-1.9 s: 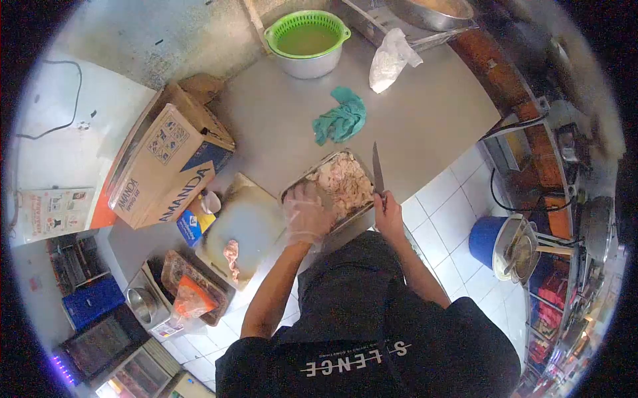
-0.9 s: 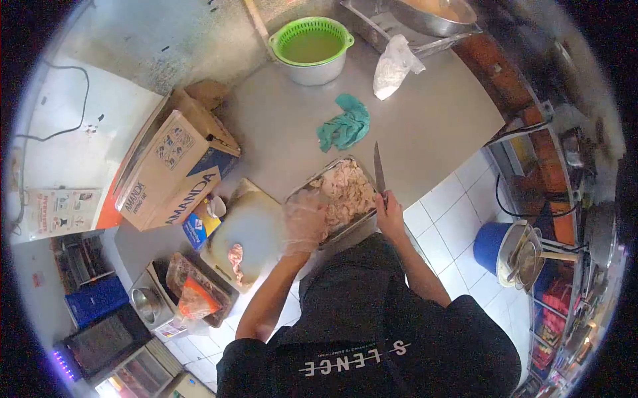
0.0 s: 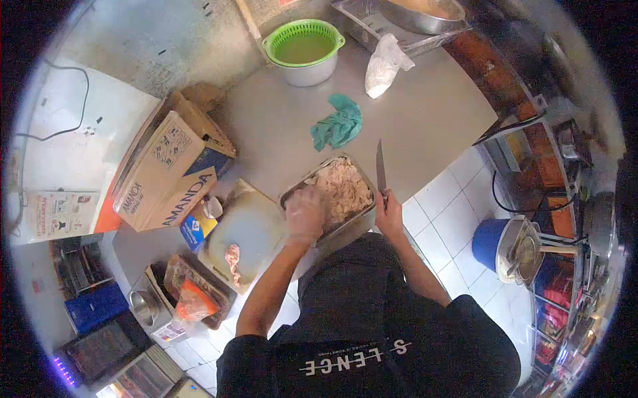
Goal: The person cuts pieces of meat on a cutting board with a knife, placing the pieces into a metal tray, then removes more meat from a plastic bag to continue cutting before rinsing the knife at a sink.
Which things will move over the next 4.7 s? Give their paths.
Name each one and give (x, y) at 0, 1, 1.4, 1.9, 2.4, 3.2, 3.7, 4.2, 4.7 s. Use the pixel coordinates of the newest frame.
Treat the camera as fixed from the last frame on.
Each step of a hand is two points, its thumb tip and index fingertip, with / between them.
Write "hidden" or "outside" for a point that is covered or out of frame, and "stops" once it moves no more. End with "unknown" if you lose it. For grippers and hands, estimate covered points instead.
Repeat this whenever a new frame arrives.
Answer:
kitchen knife: (381, 171) (324, 177) (269, 207) (263, 248) (260, 242) (262, 254) (258, 252) (257, 247) (265, 250)
long strip of raw meat: (234, 271) (225, 261) (215, 248) (253, 244) (243, 250) (248, 245) (247, 246) (252, 246) (241, 255)
left hand: (320, 203)/(318, 198) (234, 266)/(228, 260) (217, 251)/(224, 242) (249, 249)/(252, 252) (239, 256)/(233, 252) (254, 251)/(252, 247) (254, 252)/(253, 248) (254, 254)/(250, 242) (242, 265)/(241, 264)
right hand: (377, 194)/(381, 194) (327, 204)/(335, 196) (278, 233)/(284, 225) (273, 260)/(282, 254) (270, 257)/(280, 252) (268, 265)/(275, 258) (265, 264)/(272, 259) (268, 261)/(276, 255) (270, 266)/(281, 261)

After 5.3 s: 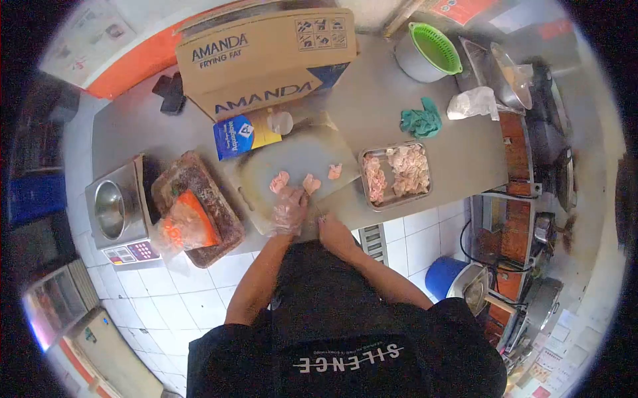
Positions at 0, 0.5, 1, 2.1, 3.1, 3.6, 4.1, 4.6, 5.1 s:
kitchen knife: (314, 207) (309, 201) (326, 185) (360, 185) (328, 200) (309, 189) (316, 198) (359, 203) (394, 198)
long strip of raw meat: (310, 185) (310, 183) (298, 197) (324, 161) (308, 180) (309, 176) (310, 180) hidden hidden
left hand: (305, 195)/(302, 191) (305, 198)/(303, 193) (291, 210)/(287, 206) (337, 161)/(332, 159) (301, 195)/(295, 190) (307, 192)/(305, 190) (302, 192)/(299, 189) (331, 170)/(321, 166) (335, 181)/(331, 177)
right hand: (321, 220)/(328, 219) (315, 213)/(323, 208) (327, 201)/(335, 200) (359, 212)/(362, 213) (330, 211)/(337, 208) (317, 205)/(324, 203) (323, 214)/(330, 212) (358, 230)/(363, 233) (388, 225)/(390, 228)

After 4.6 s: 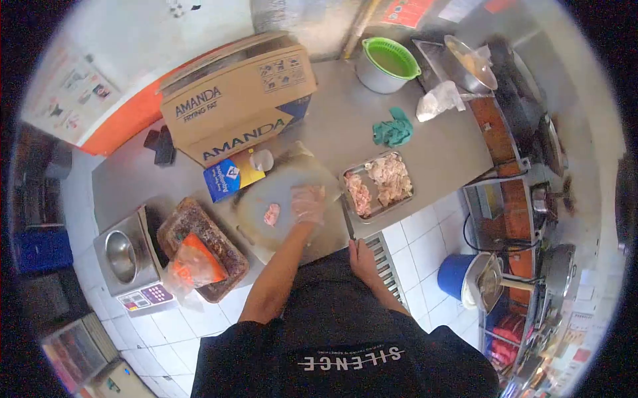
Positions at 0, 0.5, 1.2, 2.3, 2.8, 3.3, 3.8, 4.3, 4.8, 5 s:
kitchen knife: (347, 219) (379, 207) (404, 200) (313, 224) (307, 227) (294, 210) (305, 206) (308, 218) (346, 204) (361, 199)
small piece of raw meat: (271, 214) (271, 214) (264, 208) (294, 213) (300, 213) (301, 211) (291, 206) (297, 202) hidden hidden
left hand: (316, 194)/(307, 192) (321, 203)/(317, 200) (286, 205)/(274, 198) (282, 232)/(276, 235) (295, 224)/(289, 220) (299, 217)/(300, 212) (284, 217)/(277, 219) (290, 208)/(284, 208) (320, 199)/(302, 188) (406, 207)/(401, 189)
right hand: (351, 243)/(357, 245) (378, 233)/(381, 236) (402, 225)/(402, 229) (318, 233)/(325, 229) (312, 239)/(320, 237) (306, 229)/(311, 227) (315, 227)/(321, 230) (318, 233)/(324, 231) (319, 231)/(319, 223) (359, 225)/(361, 219)

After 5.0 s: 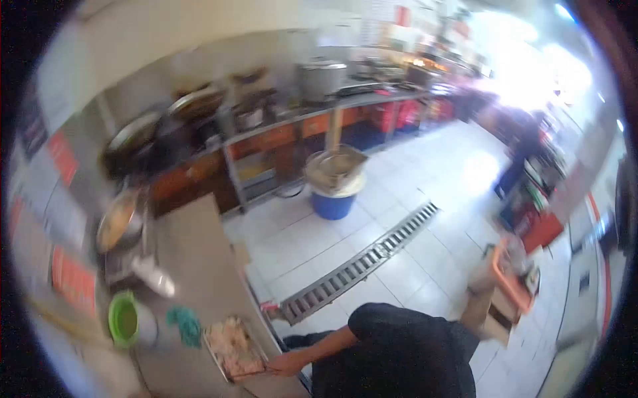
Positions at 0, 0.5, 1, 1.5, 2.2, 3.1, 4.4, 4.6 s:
kitchen knife: (249, 373) (249, 306) (239, 322) (229, 337) outside outside hidden hidden
left hand: (246, 345)/(231, 346) (261, 300)/(251, 296) (249, 352)/(240, 347) outside outside unknown
right hand: (274, 374)/(268, 369) (263, 317)/(269, 316) (271, 311)/(265, 307) (248, 340)/(255, 338) (282, 397)/(284, 394) outside outside/(237, 397) outside/(239, 395)

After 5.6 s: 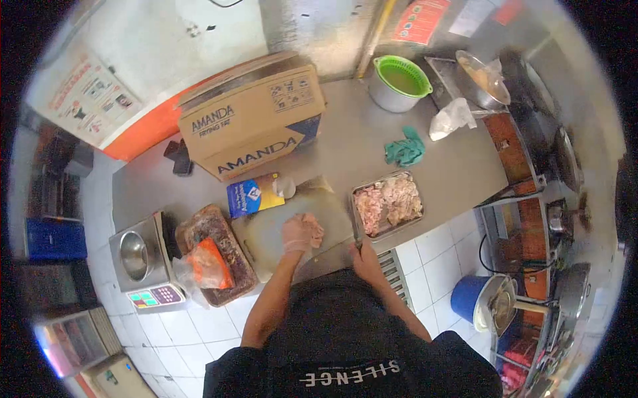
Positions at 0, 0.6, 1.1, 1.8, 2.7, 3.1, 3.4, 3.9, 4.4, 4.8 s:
kitchen knife: (355, 224) (350, 220) (348, 226) (346, 233) (348, 227) (346, 227) (344, 228) (321, 242) (334, 231) (329, 231)
clump of raw meat: (311, 230) (291, 275) (297, 291) (300, 228) (298, 229) (296, 232) (298, 232) (308, 232) (296, 230) (284, 240)
left hand: (314, 221)/(311, 217) (278, 273)/(277, 264) (294, 292)/(307, 288) (301, 231)/(291, 218) (279, 218)/(283, 216) (279, 231)/(268, 235) (274, 226)/(272, 226) (265, 219)/(265, 224) (302, 220)/(296, 216) (313, 246)/(313, 224)
right hand: (354, 246)/(357, 243) (347, 241)/(350, 238) (347, 243)/(349, 244) (349, 250)/(355, 246) (352, 245)/(356, 241) (351, 245)/(355, 239) (349, 245)/(354, 241) (327, 256)/(334, 254) (340, 249)/(347, 247) (336, 248)/(343, 245)

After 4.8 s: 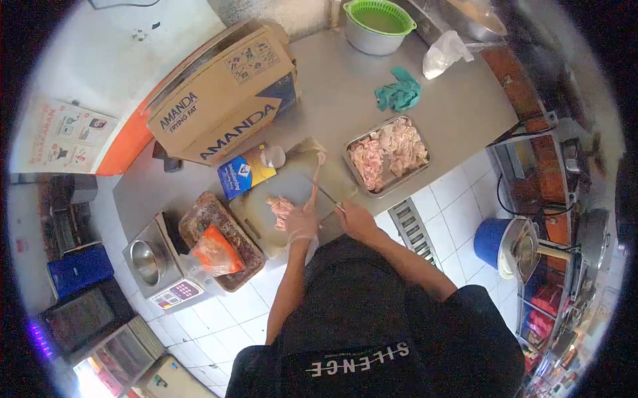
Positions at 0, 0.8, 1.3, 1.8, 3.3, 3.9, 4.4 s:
kitchen knife: (327, 194) (327, 200) (333, 210) (332, 205) (328, 212) (325, 208) (316, 199)
left hand: (314, 213)/(310, 189) (315, 199)/(310, 193) (316, 200)/(313, 194) (317, 198)/(314, 196) (316, 204)/(311, 202) (316, 206)/(312, 201) (306, 203)/(296, 200)
right hand: (337, 211)/(345, 207) (341, 220)/(347, 214) (344, 221)/(347, 215) (346, 224)/(351, 219) (341, 225)/(346, 221) (339, 226)/(343, 217) (332, 216)/(334, 212)

